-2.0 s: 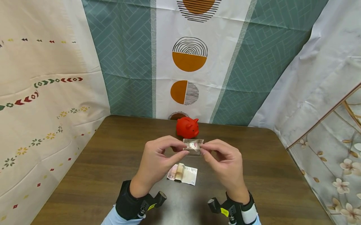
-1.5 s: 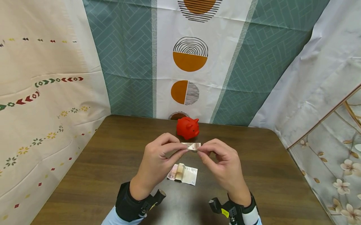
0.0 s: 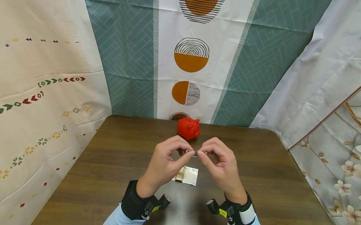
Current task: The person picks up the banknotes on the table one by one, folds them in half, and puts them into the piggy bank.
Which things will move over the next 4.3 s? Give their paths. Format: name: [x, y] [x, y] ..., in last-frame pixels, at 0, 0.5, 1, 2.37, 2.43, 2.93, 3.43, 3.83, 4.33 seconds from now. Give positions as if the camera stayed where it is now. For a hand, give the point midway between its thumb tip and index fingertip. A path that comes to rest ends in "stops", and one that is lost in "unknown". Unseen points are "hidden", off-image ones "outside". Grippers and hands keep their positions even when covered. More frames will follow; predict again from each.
folded brownish banknote: [195, 154] [196, 152] [198, 145] [195, 158] [195, 158] [196, 154] [196, 152] [195, 153] [199, 150]
right hand: [196, 154] [201, 151] [204, 144] [195, 155] [195, 154] [199, 152] stops

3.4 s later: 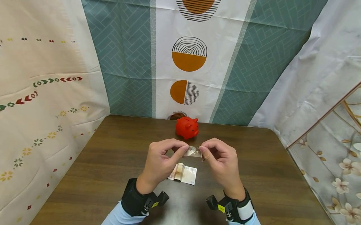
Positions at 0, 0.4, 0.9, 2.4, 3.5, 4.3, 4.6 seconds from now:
left hand: [186, 149] [189, 151] [195, 156] [191, 156] [185, 151] stops
right hand: [198, 149] [197, 150] [195, 149] [193, 155] [197, 150] stops

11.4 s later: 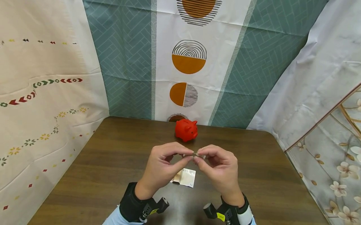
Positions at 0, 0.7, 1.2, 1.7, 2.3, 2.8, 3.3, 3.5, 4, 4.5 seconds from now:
left hand: [191, 158] [187, 154] [185, 151] [189, 157] stops

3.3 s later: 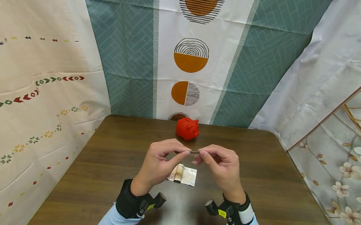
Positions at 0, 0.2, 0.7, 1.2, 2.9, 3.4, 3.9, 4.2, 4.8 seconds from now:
folded brownish banknote: [194, 153] [195, 153] [196, 153] [196, 153] [196, 120] [193, 114] [192, 115] [191, 117] [191, 119]
left hand: [189, 154] [190, 155] [190, 156] [189, 155] [185, 127] [188, 124] stops
right hand: [198, 154] [200, 153] [197, 156] [196, 154] [199, 121] [194, 113] [191, 115] [191, 117] [192, 119]

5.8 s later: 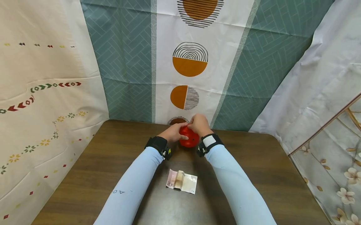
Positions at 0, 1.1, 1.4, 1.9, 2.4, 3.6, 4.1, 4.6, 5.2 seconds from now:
pale 20 banknote: [182, 181] [182, 181] [182, 181] [182, 182] [182, 182] [184, 160] [189, 151] [193, 147] [194, 150]
left hand: [187, 131] [177, 132] [175, 152] [179, 175] [178, 179] [173, 156] [174, 149] [173, 143] [172, 145]
right hand: [187, 127] [192, 132] [188, 154] [181, 174] [181, 177] [192, 161] [203, 150] [211, 148] [214, 151]

